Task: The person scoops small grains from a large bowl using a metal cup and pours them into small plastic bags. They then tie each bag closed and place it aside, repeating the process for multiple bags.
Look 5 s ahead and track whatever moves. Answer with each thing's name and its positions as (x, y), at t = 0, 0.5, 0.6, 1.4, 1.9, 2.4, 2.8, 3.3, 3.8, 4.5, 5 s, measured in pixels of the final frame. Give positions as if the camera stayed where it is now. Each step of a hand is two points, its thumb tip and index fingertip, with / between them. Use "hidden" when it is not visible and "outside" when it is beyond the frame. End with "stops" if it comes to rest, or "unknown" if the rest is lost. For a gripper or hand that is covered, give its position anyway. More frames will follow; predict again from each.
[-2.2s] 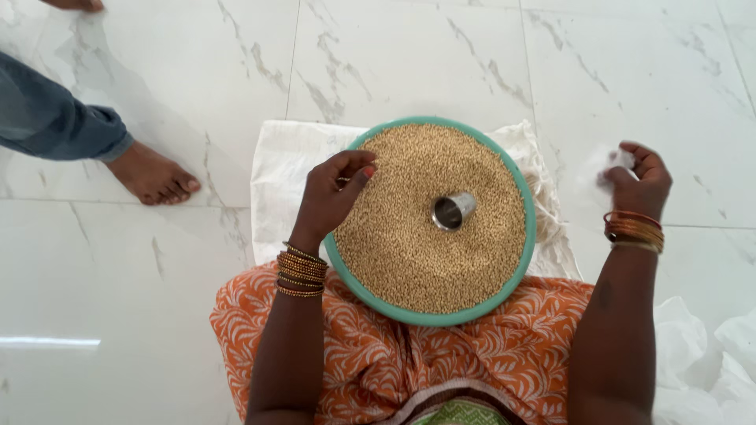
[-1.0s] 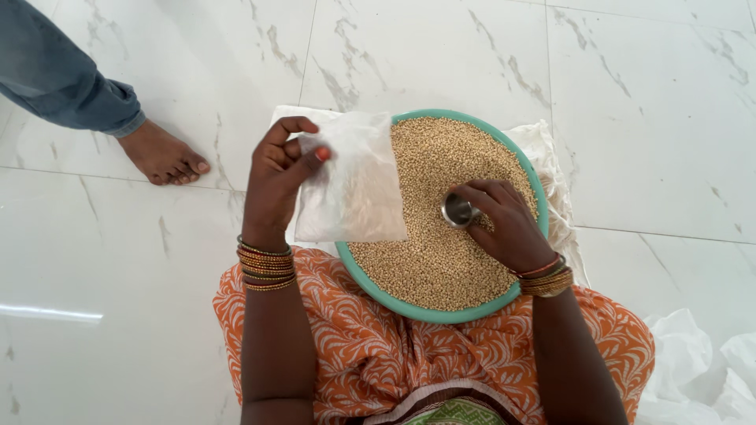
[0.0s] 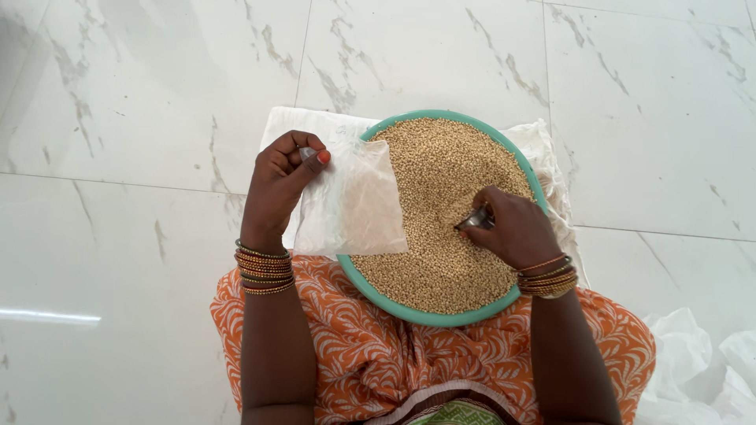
small steel cup: (476, 220) (457, 202) (454, 199) (450, 194) (450, 194) (450, 194) (450, 194) (450, 194) (450, 194) (473, 184) (477, 222)
small clear plastic bag: (352, 197) (351, 198) (350, 199) (350, 193) (355, 195) (351, 194) (382, 227) (390, 237) (415, 231) (422, 253) (435, 253)
left hand: (324, 155)/(324, 151) (322, 153)/(324, 150) (324, 154)/(324, 151) (327, 153)/(324, 128) (334, 157)/(334, 133) (336, 158)/(338, 132) (366, 190)/(371, 171) (391, 234)/(392, 208) (382, 222)/(399, 208) (390, 241)/(419, 209) (408, 240)/(428, 208)
right hand: (462, 230)/(478, 211) (440, 206)/(463, 189) (436, 203)/(460, 188) (427, 235)/(455, 172) (441, 227)/(464, 170) (423, 243)/(436, 183) (434, 235)/(437, 178) (418, 264)/(418, 259) (453, 214)/(451, 205) (458, 205)/(486, 163) (476, 256)/(496, 206)

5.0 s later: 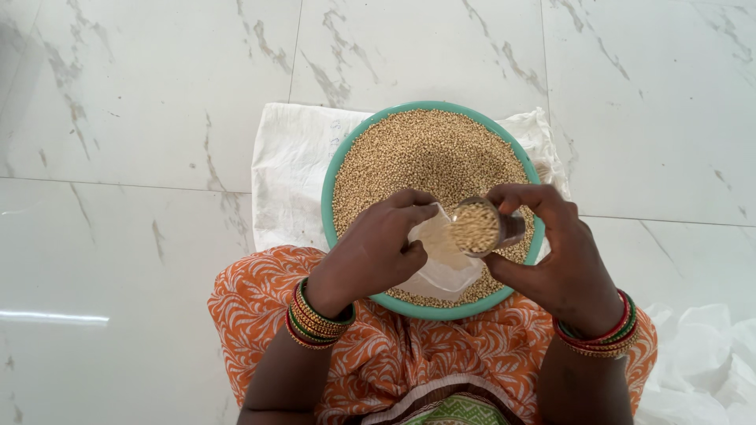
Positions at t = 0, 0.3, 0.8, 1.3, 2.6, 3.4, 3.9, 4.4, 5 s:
small steel cup: (487, 226) (489, 234) (473, 247) (525, 187) (504, 164) stops
small clear plastic bag: (442, 256) (441, 257) (439, 264) (445, 264) (442, 240) (427, 228) (424, 226) (424, 226) (405, 212)
mobile phone: hidden hidden hidden hidden outside (609, 395) (616, 385) (616, 385) hidden
left hand: (415, 243)/(434, 210) (419, 247)/(438, 209) (426, 250)/(444, 212) (422, 255)/(448, 223) (410, 236)/(442, 196) (395, 224)/(425, 181) (388, 224)/(421, 177) (389, 226)/(419, 177) (371, 212)/(396, 158)
right hand: (485, 260)/(505, 209) (482, 265)/(491, 223) (470, 270)/(462, 236) (510, 209)/(550, 161) (577, 397)/(620, 386) (582, 379)/(614, 370) (581, 375)/(620, 376) (578, 380)/(618, 373) (627, 363)/(634, 355)

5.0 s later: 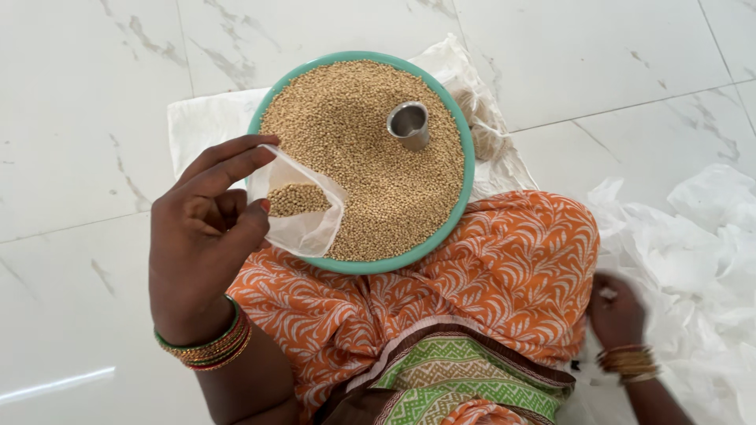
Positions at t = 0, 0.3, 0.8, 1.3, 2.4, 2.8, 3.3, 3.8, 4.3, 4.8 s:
small steel cup: (409, 125) (409, 125) (413, 106) hidden (369, 143) stops
left hand: (260, 214)/(268, 152) (261, 207)/(268, 152) (278, 208)/(288, 156) (283, 205)/(291, 156) (275, 210)/(286, 159) stops
right hand: (590, 286)/(596, 276) (559, 178)/(562, 170) (399, 126)/(411, 77) (388, 100)/(362, 84) (362, 170)/(377, 111) (359, 192)/(349, 133) (400, 152)/(405, 119) (384, 130)/(381, 120) (351, 193)/(355, 127) (347, 195)/(340, 142)

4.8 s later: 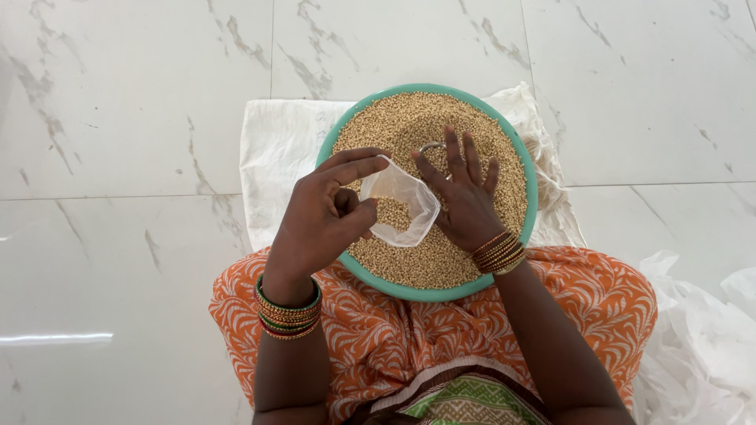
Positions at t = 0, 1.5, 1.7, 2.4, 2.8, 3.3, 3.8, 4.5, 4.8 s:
small steel cup: (437, 162) (475, 179) (485, 172) (472, 184) (501, 157) (469, 178) stops
small clear plastic bag: (399, 207) (416, 212) (414, 213) (414, 214) (413, 210) (421, 221) (482, 299) (434, 299) (477, 342)
left hand: (371, 207)/(387, 165) (387, 204)/(408, 158) (386, 207)/(406, 159) (388, 206)/(408, 158) (381, 208)/(404, 159) (376, 221)/(402, 202) (443, 330)/(418, 319) (441, 249)/(447, 263) (485, 280)/(471, 292)
right hand: (412, 204)/(416, 152) (455, 220)/(451, 150) (461, 217)/(448, 147) (445, 221)/(416, 162) (472, 198)/(471, 121) (452, 236)/(453, 216) (531, 268)/(528, 255) (479, 326)/(468, 312) (486, 318)/(486, 313)

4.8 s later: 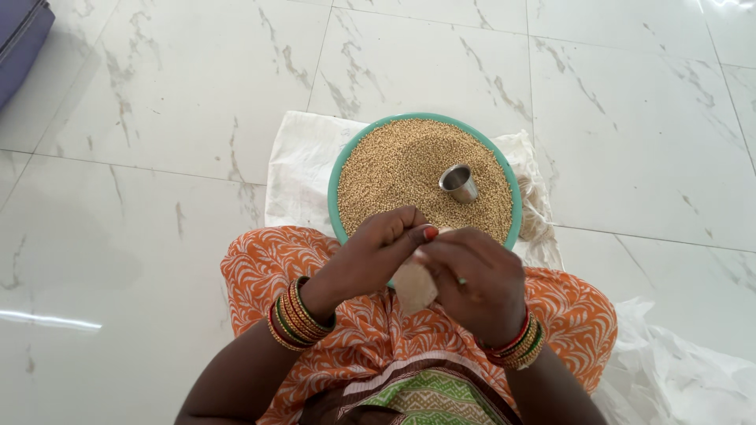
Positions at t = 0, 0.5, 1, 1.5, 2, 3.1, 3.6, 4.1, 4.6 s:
small clear plastic bag: (416, 281) (442, 288) (423, 248) (418, 178) (411, 153) (397, 119) (400, 122) (398, 118) (400, 130)
left hand: (430, 231)/(420, 244) (446, 244)/(423, 243) (429, 225)/(424, 206) (417, 178)/(418, 172) (421, 162)/(419, 160) (414, 166)/(420, 156) (424, 169)/(431, 157) (418, 165)/(420, 159) (430, 179)/(425, 172)
right hand: (424, 258)/(424, 251) (460, 240)/(454, 236) (441, 212)/(441, 204) (445, 176)/(438, 175) (439, 166)/(434, 148) (419, 167)/(427, 150) (434, 179)/(437, 164) (424, 169)/(432, 158) (456, 166)/(447, 168)

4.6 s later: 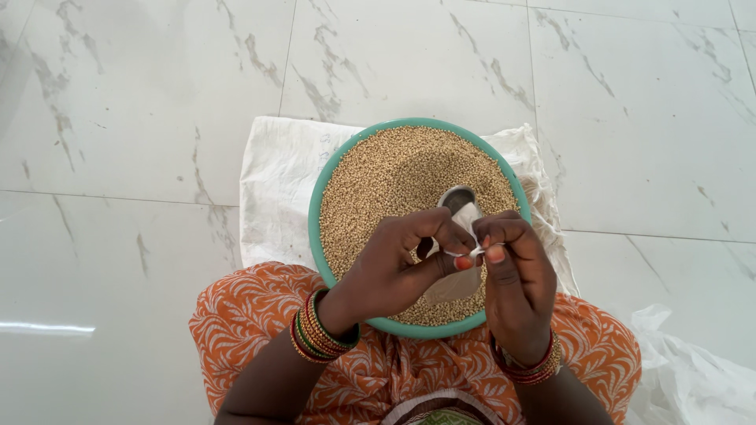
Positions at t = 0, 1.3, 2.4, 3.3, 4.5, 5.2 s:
small clear plastic bag: (456, 256) (441, 243) (600, 151) (537, 151) stops
small clear plastic bag: hidden hidden hidden hidden (493, 212) (464, 201)
left hand: (468, 263)/(462, 255) (426, 226)/(407, 226) (383, 177)/(393, 176) (370, 160)/(378, 162) (494, 278)/(483, 184) (434, 216)/(433, 205)
right hand: (496, 247)/(484, 245) (454, 250)/(454, 239) (624, 130)/(623, 133) (705, 238)/(711, 234) (529, 202)/(543, 165) (468, 251)/(480, 216)

